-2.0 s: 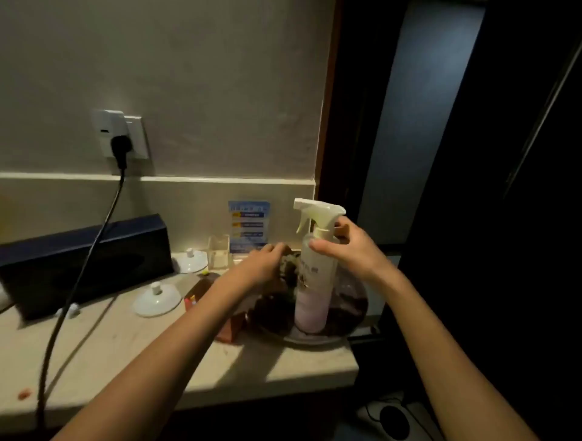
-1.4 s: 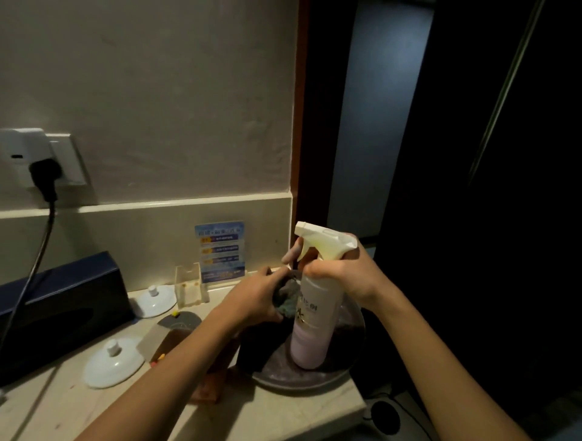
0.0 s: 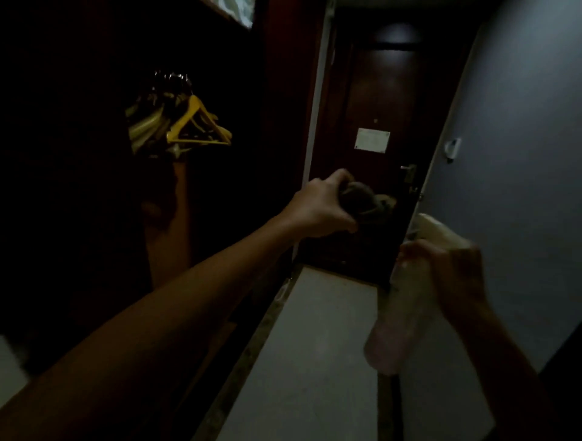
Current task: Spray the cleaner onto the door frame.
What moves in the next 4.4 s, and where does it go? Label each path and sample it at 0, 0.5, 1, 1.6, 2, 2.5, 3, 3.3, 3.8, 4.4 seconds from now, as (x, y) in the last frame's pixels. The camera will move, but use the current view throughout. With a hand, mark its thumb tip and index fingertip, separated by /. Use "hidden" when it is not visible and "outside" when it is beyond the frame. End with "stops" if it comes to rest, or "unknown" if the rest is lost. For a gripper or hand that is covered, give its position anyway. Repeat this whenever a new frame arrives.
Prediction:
crumpled gray-green rag: (366, 206) (368, 175) (369, 163) (346, 143) (336, 125) (325, 116) (323, 114) (323, 114) (322, 115) (322, 119)
spray bottle with white nozzle and pink liquid: (411, 296) (391, 209) (384, 178) (357, 155) (353, 141) (346, 128) (342, 124) (342, 123) (342, 127) (340, 134)

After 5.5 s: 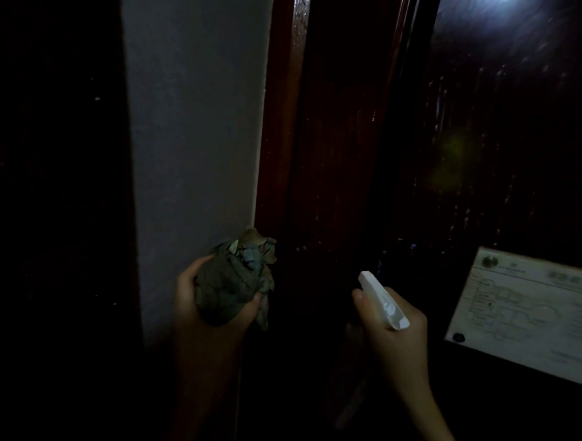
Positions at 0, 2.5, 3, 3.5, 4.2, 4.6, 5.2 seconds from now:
crumpled gray-green rag: (235, 278) hidden hidden hidden (287, 248) (286, 241) (278, 213)
spray bottle with white nozzle and pink liquid: (356, 359) hidden hidden hidden (386, 359) (386, 342) (385, 309)

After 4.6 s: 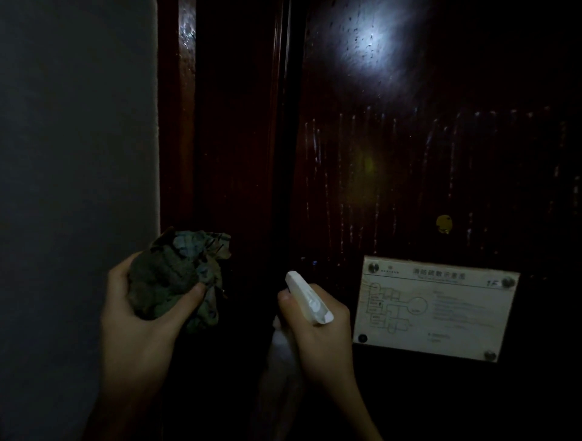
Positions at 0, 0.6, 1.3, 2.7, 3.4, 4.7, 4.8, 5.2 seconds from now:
crumpled gray-green rag: (179, 276) (170, 249) (143, 246) (305, 299) outside outside outside outside
spray bottle with white nozzle and pink liquid: (284, 356) (281, 325) (276, 333) outside outside outside outside outside
left hand: (199, 286)/(158, 255) (194, 255)/(151, 223) (169, 256)/(125, 223) (328, 313)/(291, 272) outside outside outside outside
right hand: (283, 294)/(284, 311) (277, 248)/(277, 265) (267, 255)/(268, 267) (401, 360)/(401, 379) outside outside outside outside

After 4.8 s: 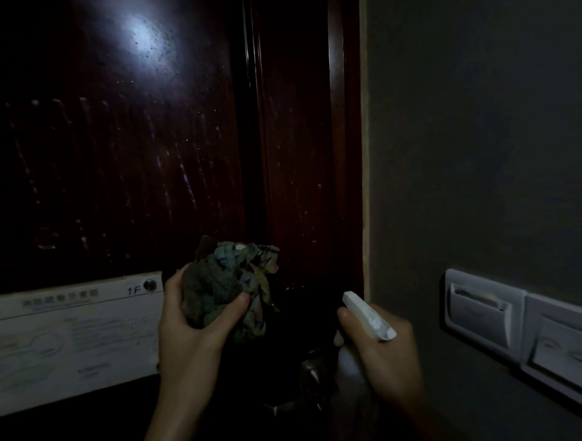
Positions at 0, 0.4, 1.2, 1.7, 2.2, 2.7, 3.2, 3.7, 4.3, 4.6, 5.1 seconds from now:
crumpled gray-green rag: (228, 286) (231, 285) (228, 265) (211, 159) (196, 132) (189, 134) (202, 137) (201, 139) (197, 158) (210, 169) (246, 199)
spray bottle with white nozzle and pink liquid: (351, 380) (359, 375) (348, 354) (341, 241) (338, 219) (331, 207) (337, 215) (337, 225) (336, 250) (350, 260) (362, 286)
left hand: (245, 296)/(209, 259) (246, 292)/(211, 259) (246, 275)/(209, 240) (231, 174)/(194, 133) (216, 148)/(177, 106) (209, 153)/(170, 108) (223, 158)/(185, 109) (221, 157)/(181, 111) (217, 171)/(178, 130) (229, 182)/(191, 141) (262, 205)/(228, 170)
right hand: (339, 308)/(344, 338) (346, 304)/(350, 327) (335, 284)/(342, 310) (328, 168)/(325, 181) (325, 142)/(327, 159) (319, 130)/(319, 136) (328, 132)/(330, 144) (323, 145)/(321, 139) (317, 171)/(317, 185) (340, 184)/(335, 203) (348, 210)/(349, 234)

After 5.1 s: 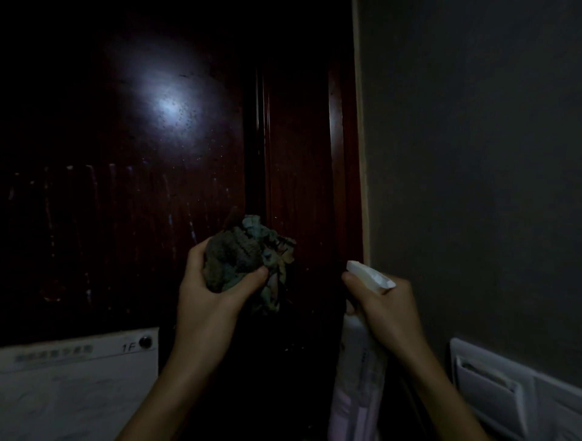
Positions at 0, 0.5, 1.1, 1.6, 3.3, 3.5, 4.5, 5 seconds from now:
crumpled gray-green rag: (247, 261) (237, 266) (239, 285) (217, 331) (191, 376) (156, 391) outside hidden
spray bottle with white nozzle and pink liquid: (362, 355) (358, 357) (351, 381) outside outside outside hidden hidden
left hand: (263, 268)/(232, 233) (251, 274)/(221, 241) (261, 301)/(226, 261) (240, 340)/(202, 307) (216, 381)/(173, 347) (183, 397)/(135, 364) outside unknown
right hand: (347, 272)/(348, 297) (351, 273)/(351, 300) (334, 299)/(331, 314) (323, 353)/(326, 375) (312, 388)/(315, 422) (295, 397)/(297, 428) unknown

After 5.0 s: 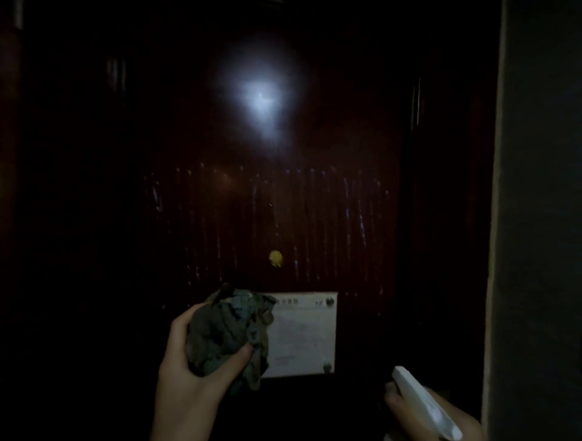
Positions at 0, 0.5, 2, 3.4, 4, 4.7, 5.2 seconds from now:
spray bottle with white nozzle and pink liquid: hidden hidden (175, 319) outside outside outside outside

